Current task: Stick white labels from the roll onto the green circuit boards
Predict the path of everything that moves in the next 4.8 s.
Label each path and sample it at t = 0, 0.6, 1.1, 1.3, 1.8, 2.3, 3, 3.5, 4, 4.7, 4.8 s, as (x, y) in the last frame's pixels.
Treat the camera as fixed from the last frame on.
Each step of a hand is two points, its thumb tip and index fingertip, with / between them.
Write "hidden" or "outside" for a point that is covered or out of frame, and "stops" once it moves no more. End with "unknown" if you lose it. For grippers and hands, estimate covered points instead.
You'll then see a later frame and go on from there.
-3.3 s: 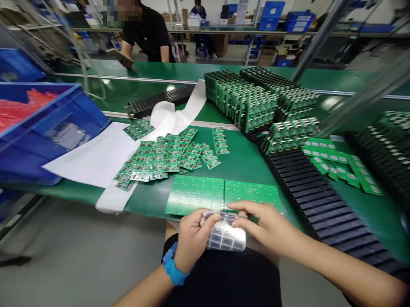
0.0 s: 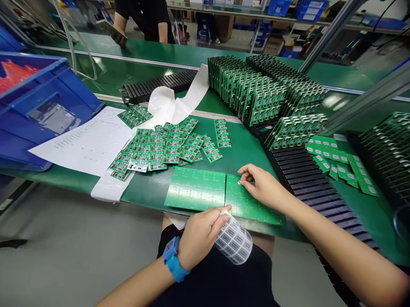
white label sheet: (233, 240) (226, 228) (224, 226) (223, 220) (232, 245) (221, 238) (204, 228) (201, 235) (198, 233) (193, 225) (190, 226)
left hand: (227, 215)/(233, 219) (218, 221)/(219, 208) (215, 211)/(215, 215) (213, 209)/(215, 211) (230, 224)/(235, 224) (212, 221)/(217, 221) (194, 207)/(196, 219) (188, 211)/(197, 217) (187, 211)/(196, 210) (175, 206)/(185, 219) (174, 208)/(185, 217)
right hand: (243, 182)/(238, 175) (232, 220)/(237, 226) (234, 222)/(229, 210) (241, 205)/(241, 213) (232, 178)/(234, 183) (224, 174)/(220, 165) (204, 199)/(201, 198) (210, 174)/(214, 178) (208, 175)/(209, 170) (194, 206)/(192, 198) (191, 217)/(192, 211)

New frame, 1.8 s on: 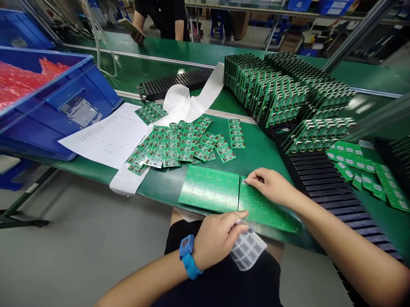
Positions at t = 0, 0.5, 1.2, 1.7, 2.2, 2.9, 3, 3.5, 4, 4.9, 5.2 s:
white label sheet: (247, 248) (236, 240) (219, 227) (216, 234) (212, 232) (208, 224) (205, 225) (203, 225) (195, 223) (190, 218) (190, 218)
left hand: (245, 226)/(249, 227) (227, 222)/(232, 222) (208, 206)/(210, 218) (203, 210)/(210, 216) (201, 210)/(209, 209) (190, 204)/(198, 217) (190, 205)/(199, 215) (195, 210)/(201, 212) (185, 207)/(192, 206) (173, 204)/(189, 204) (174, 204)/(187, 212)
right hand: (246, 180)/(247, 185) (239, 175)/(235, 166) (220, 199)/(216, 197) (226, 174)/(229, 178) (222, 175)/(223, 169) (209, 205)/(208, 197) (207, 216)/(208, 209) (209, 219)/(204, 205) (205, 172)/(211, 177) (188, 168)/(184, 162) (190, 169)/(186, 166)

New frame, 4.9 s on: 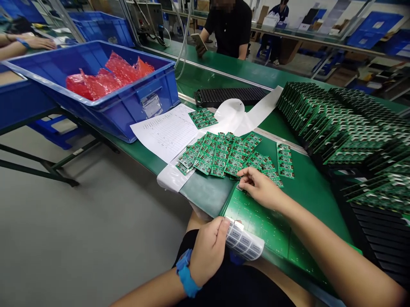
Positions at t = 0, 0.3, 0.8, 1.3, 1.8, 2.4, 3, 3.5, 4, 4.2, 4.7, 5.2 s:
white label sheet: (245, 241) (244, 241) (244, 253) (241, 260) (236, 261) (236, 250) (246, 260) (247, 257) (248, 250) (248, 260) (265, 273) (262, 276)
left hand: (228, 219)/(239, 224) (228, 219)/(236, 231) (226, 224)/(231, 243) (229, 235)/(238, 226) (221, 236)/(226, 222) (231, 239)/(229, 229) (239, 238)/(237, 246) (239, 236)/(242, 227) (228, 229)/(241, 231) (232, 232)/(241, 242) (248, 242)/(242, 263) (251, 246)/(254, 230)
right hand: (241, 184)/(237, 176) (242, 185)/(239, 181) (236, 220)/(238, 225) (235, 204)/(237, 212) (251, 210)/(247, 198) (252, 234)/(248, 224) (261, 251)/(257, 254) (260, 217)/(261, 225) (276, 224)/(269, 211) (274, 226)/(267, 214) (265, 252)/(264, 255) (290, 233)/(291, 243)

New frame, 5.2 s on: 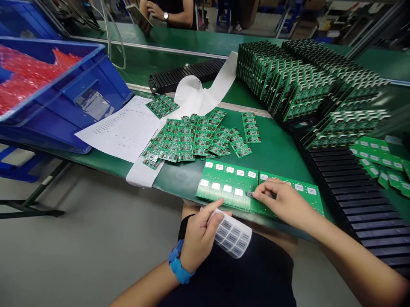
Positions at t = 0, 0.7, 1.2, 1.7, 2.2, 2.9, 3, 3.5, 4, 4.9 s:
white label sheet: (231, 235) (235, 230) (251, 228) (260, 230) (266, 240) (270, 238) (273, 238) (281, 249) (281, 243) (280, 239)
left hand: (220, 214)/(223, 199) (232, 218)/(228, 205) (248, 215)/(247, 213) (252, 211)/(251, 218) (259, 221)/(263, 222) (254, 214)/(253, 232) (257, 215)/(254, 233) (268, 222)/(255, 239) (270, 223)/(270, 234) (270, 219)/(273, 224)
right hand: (254, 192)/(257, 200) (269, 195)/(263, 188) (263, 223)/(260, 218) (277, 219)/(274, 222) (280, 197)/(282, 205) (294, 202)/(286, 193) (294, 204)/(286, 198) (292, 216)/(291, 222) (309, 207)/(311, 214) (329, 212)/(320, 209)

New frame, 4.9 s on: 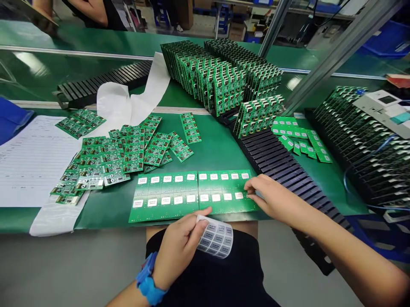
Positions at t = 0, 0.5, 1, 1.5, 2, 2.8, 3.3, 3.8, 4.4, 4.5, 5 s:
white label sheet: (215, 238) (183, 255) (169, 255) (158, 240) (157, 241) (154, 243) (155, 243) (164, 237) (200, 226) (202, 229) (219, 225)
green circuit board panel: (227, 192) (227, 194) (170, 197) (178, 205) (273, 133) (260, 121) (261, 122) (262, 120) (265, 122) stops
green circuit board panel: (165, 196) (165, 196) (165, 196) (178, 205) (270, 138) (257, 120) (258, 120) (262, 117) stops
left hand: (204, 221)/(212, 223) (164, 245)/(179, 240) (149, 248)/(162, 251) (139, 241)/(153, 228) unknown
right hand: (254, 195)/(247, 194) (243, 215)/(225, 177) (163, 217)/(157, 176) (179, 196)/(198, 188) (286, 132)/(293, 124) (265, 106)/(275, 100) (248, 133)/(263, 115) (252, 131)/(260, 110) (210, 223)/(208, 220) (212, 217)/(212, 224) (234, 201)/(235, 208)

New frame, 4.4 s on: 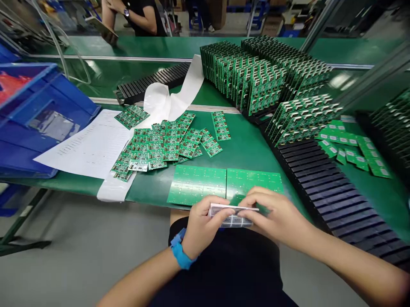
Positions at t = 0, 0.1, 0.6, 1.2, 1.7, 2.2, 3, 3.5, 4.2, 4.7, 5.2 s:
white label sheet: (232, 216) (234, 219) (250, 219) (249, 228) (249, 227) (245, 224) (236, 226) (237, 227) (232, 210) (235, 221) (243, 235)
narrow green circuit board strip: (209, 143) (209, 143) (209, 143) (209, 143) (209, 143) (209, 143) (229, 149) (234, 157) (225, 147) stops
left hand: (229, 208)/(228, 205) (232, 210)/(234, 207) (240, 206)/(240, 211) (246, 214)/(248, 216) (246, 213)/(248, 215) (251, 217)/(246, 215) (234, 217)/(237, 214) (233, 216)/(235, 214) (215, 201)/(225, 197) (219, 205)/(215, 225) (238, 222)/(228, 235)
right hand: (243, 215)/(240, 212) (244, 210)/(244, 217) (269, 199)/(268, 205) (275, 176)/(279, 182) (266, 173)/(260, 166) (256, 173)/(255, 166) (249, 166)/(266, 123) (257, 177)/(280, 132) (238, 167)/(238, 148) (228, 200)/(228, 206) (254, 172)/(258, 178)

